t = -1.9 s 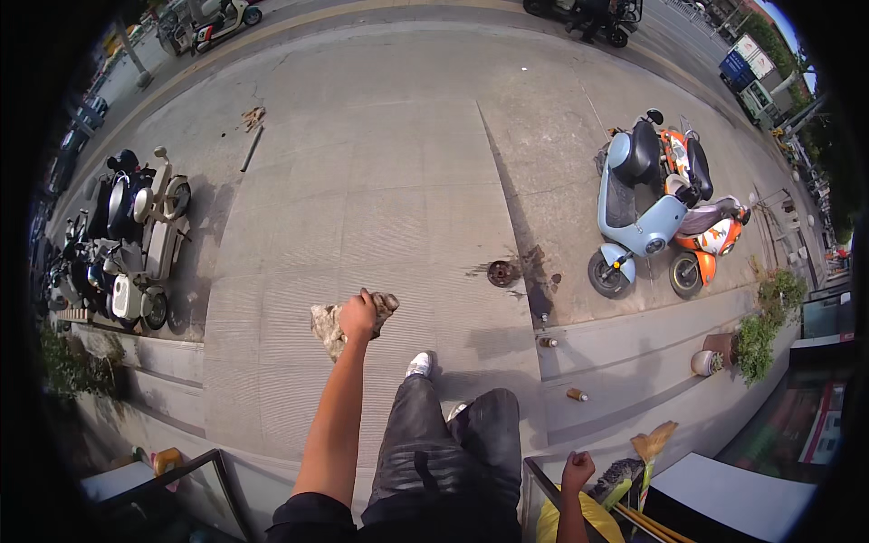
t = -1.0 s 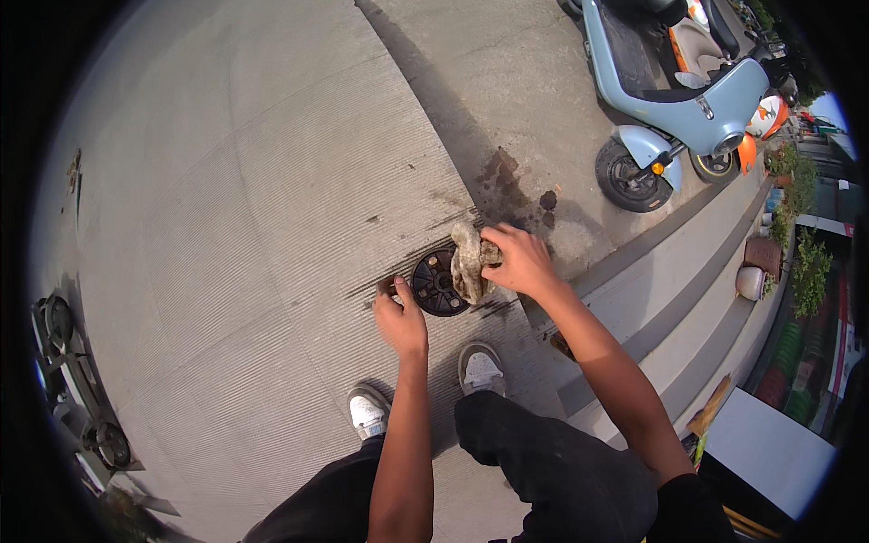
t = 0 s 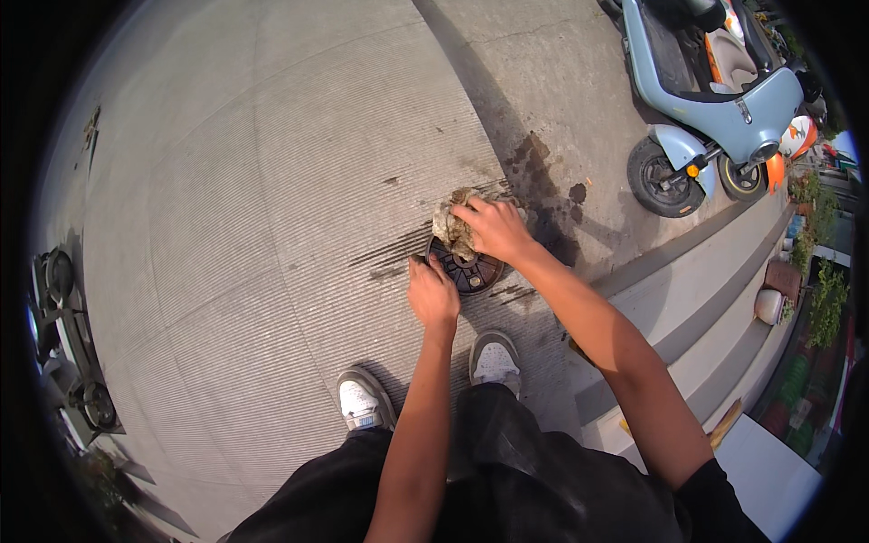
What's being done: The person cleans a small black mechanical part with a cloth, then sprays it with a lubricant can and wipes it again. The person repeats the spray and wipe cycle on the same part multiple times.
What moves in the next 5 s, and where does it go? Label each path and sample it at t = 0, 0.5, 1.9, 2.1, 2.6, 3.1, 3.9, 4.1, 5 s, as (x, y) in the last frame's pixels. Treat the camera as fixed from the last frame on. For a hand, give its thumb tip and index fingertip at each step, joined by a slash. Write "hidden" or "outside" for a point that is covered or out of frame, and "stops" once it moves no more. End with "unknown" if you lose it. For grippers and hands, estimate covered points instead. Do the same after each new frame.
dirty beige cloth: (463, 225) (508, 224) (563, 190) (530, 201) (499, 205) (507, 248) (504, 233) (507, 232) (507, 244)
round black mechanical part: (466, 261) (467, 254) (466, 254) (469, 261) (466, 265) (474, 269) (475, 260) (479, 260) (488, 268)
left hand: (431, 254)/(417, 256) (443, 263)/(432, 279) (445, 266)/(424, 276) (454, 282)/(435, 294) (439, 260)/(429, 272) (453, 259)/(434, 260) (455, 266)/(437, 274) (456, 265)/(438, 274) (453, 264)/(445, 279)
right hand: (477, 232)/(456, 207) (513, 226)/(531, 196) (575, 184)/(583, 164) (539, 231)/(530, 197) (481, 254)/(473, 233) (494, 264)/(502, 260) (528, 290)/(514, 265) (524, 289)/(515, 267) (489, 308)/(489, 295)

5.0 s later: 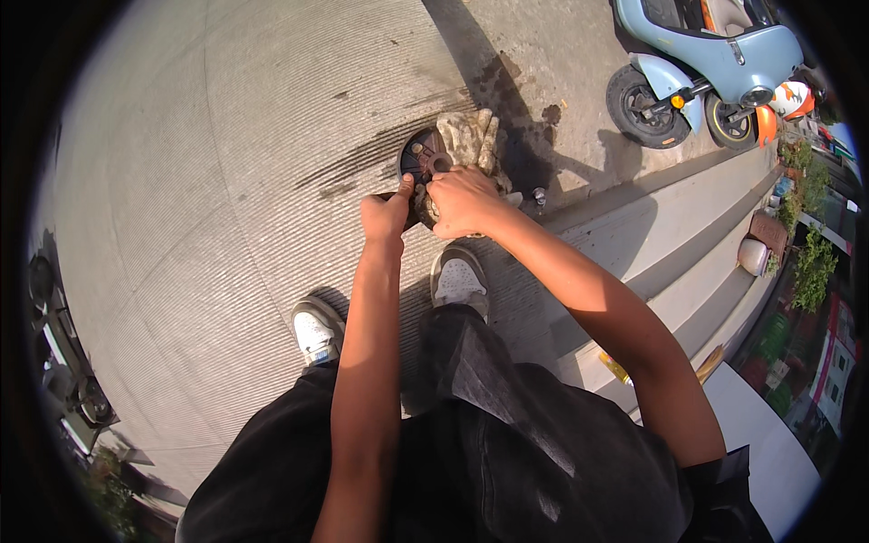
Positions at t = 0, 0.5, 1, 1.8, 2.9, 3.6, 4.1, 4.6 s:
dirty beige cloth: (467, 152) (448, 150) (442, 174) (394, 137) (565, 142) (485, 142) (466, 149) (407, 168)
round black mechanical part: (437, 168) (422, 162) (422, 162) hidden (451, 163) (444, 171) (431, 172) (415, 214)
left hand: (410, 178)/(403, 196) (355, 161)/(399, 193) (295, 161)/(364, 143) (338, 151)/(394, 127) (446, 215)/(472, 132) (476, 200)/(402, 136) (462, 198)/(406, 146) (440, 211)/(414, 188)
right hand: (449, 222)/(449, 209) (466, 155)/(452, 105) (441, 160)/(434, 132) (389, 160)/(407, 110) (600, 128)/(601, 119) (485, 146)/(492, 119) (448, 163)/(463, 129) (411, 190)/(403, 148)

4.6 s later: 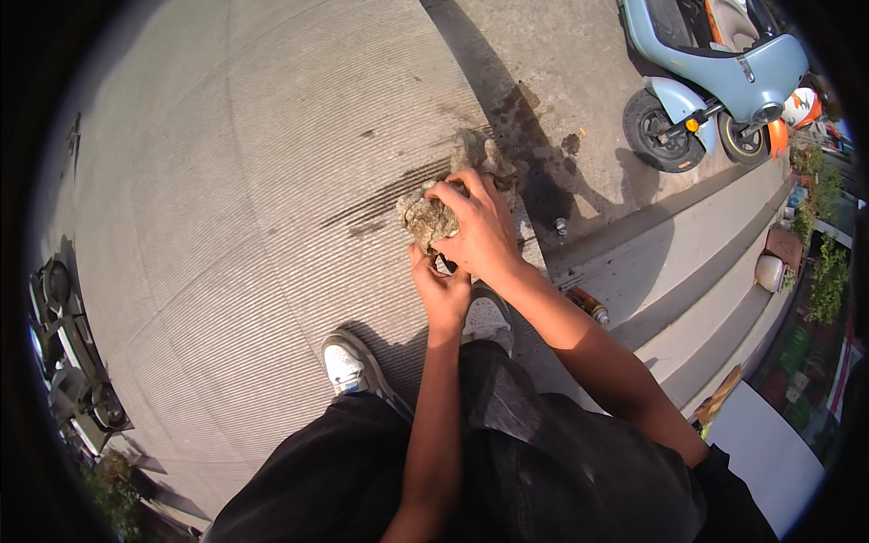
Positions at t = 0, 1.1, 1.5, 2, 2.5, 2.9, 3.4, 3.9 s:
dirty beige cloth: (437, 210) (486, 145) (444, 198) (449, 191) (466, 167) (467, 162) (476, 156) (558, 189)
round black mechanical part: (445, 255) (446, 240) (439, 254) (437, 251) (432, 241) (446, 235) (463, 235) (462, 233)
left hand: (468, 250)/(443, 227) (467, 279)/(438, 279) (456, 276)/(440, 268) (455, 245)/(439, 232) (461, 242)/(444, 231) (462, 253)/(445, 243) (464, 275)/(448, 271) (472, 270)/(457, 277)
right hand: (441, 232)/(434, 191) (481, 144)/(484, 113) (446, 219)/(447, 178) (445, 218)/(448, 178) (437, 202)/(437, 165) (423, 183)/(438, 183) (481, 155)/(481, 123) (559, 173)/(567, 153)

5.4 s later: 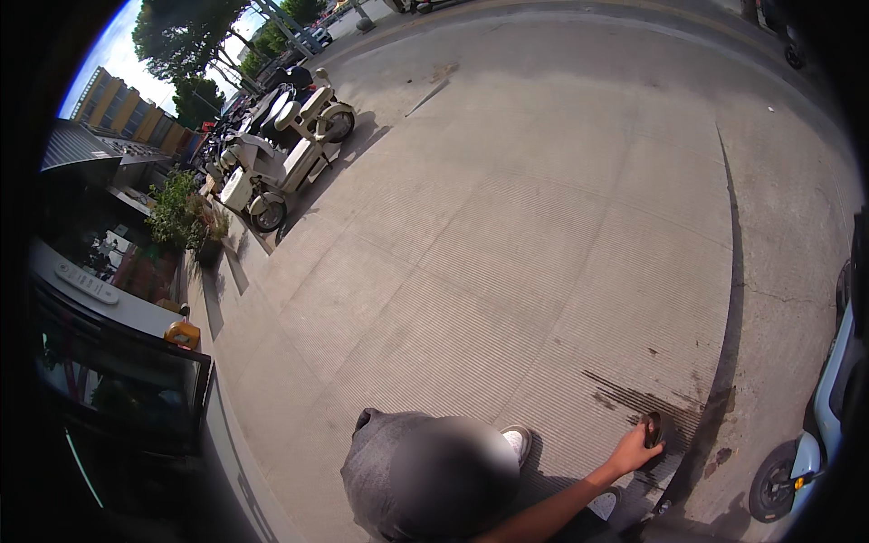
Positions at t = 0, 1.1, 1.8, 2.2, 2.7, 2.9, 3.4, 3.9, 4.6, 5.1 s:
round black mechanical part: (653, 430) (643, 426) (638, 417) (646, 425) (652, 430) (655, 431) (655, 434) (661, 447) (665, 466) (615, 433)
yellow spray can with red straw: outside outside outside outside (675, 512) (662, 501) (664, 497) (688, 522) (681, 525) (676, 457)
left hand: (662, 441)/(648, 429) (643, 418)/(651, 404) (639, 409)/(646, 393) (647, 421)/(651, 404) (652, 434)/(652, 424) (657, 438)/(655, 427) (654, 446)/(653, 437) (652, 466)/(655, 456) (648, 482)/(646, 470) (610, 446)/(598, 439)
right hand: (628, 517)/(639, 508) outside outside unknown

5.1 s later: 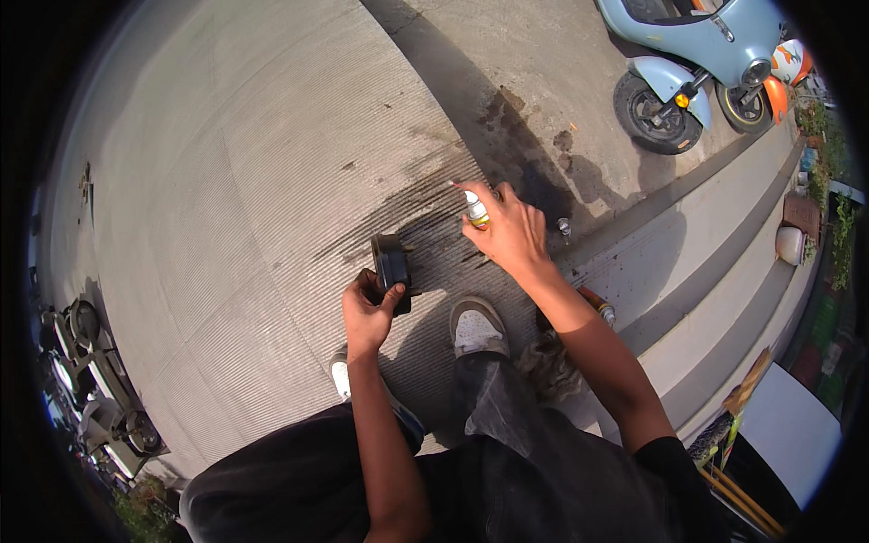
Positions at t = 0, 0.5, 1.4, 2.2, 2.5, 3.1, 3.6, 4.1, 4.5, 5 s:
round black mechanical part: (391, 271) (400, 270) (480, 230) (481, 232) (478, 230) (486, 201) (490, 219) (488, 218) (498, 226) (501, 230)
yellow spray can with red straw: (479, 217) (466, 225) (567, 285) (545, 307) (551, 306) (591, 301) (580, 295) (542, 305) (549, 297) (572, 299)
left hand: (403, 285)/(383, 296) (421, 290)/(403, 295) (494, 258)/(471, 263) (491, 273)/(469, 271) (493, 271)/(471, 267) (500, 218)/(487, 212) (506, 243)/(489, 249) (508, 245)/(487, 253) (524, 260)/(504, 256) (525, 266)/(511, 260)
right hand: (465, 222)/(462, 188) (448, 227)/(455, 197) (548, 261)/(580, 234) (525, 291)/(546, 258) (525, 294)/(551, 263) (574, 272)/(610, 248) (555, 277)/(589, 248) (517, 292)/(541, 261) (531, 280)/(557, 251) (544, 287)/(571, 259)

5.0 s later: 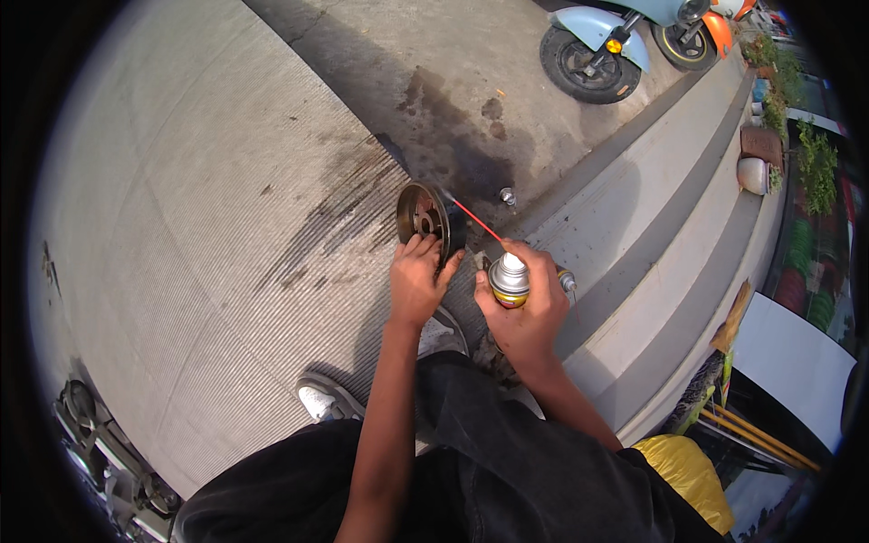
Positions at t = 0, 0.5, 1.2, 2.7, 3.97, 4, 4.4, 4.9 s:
round black mechanical part: (429, 223) (413, 226) (408, 224) (418, 237) (426, 205) (425, 207) (428, 211) (421, 219)
yellow spray can with red straw: (511, 288) (507, 288) (482, 289) (475, 281) (513, 274) (518, 267) (516, 257) (514, 253)
left hand: (461, 256)/(446, 252) (441, 257)/(434, 245) (434, 255)/(421, 247) (425, 243)/(422, 242) (447, 240)/(433, 231) (446, 241)/(433, 232) (440, 249)/(428, 238) (424, 263)/(411, 258)
right hand: (477, 281)/(499, 247) (480, 278)/(502, 242) (462, 274)/(479, 238) (460, 248)/(469, 230) (486, 265)/(501, 228) (488, 260)/(503, 223) (490, 254)/(503, 220) (492, 240)/(506, 204)

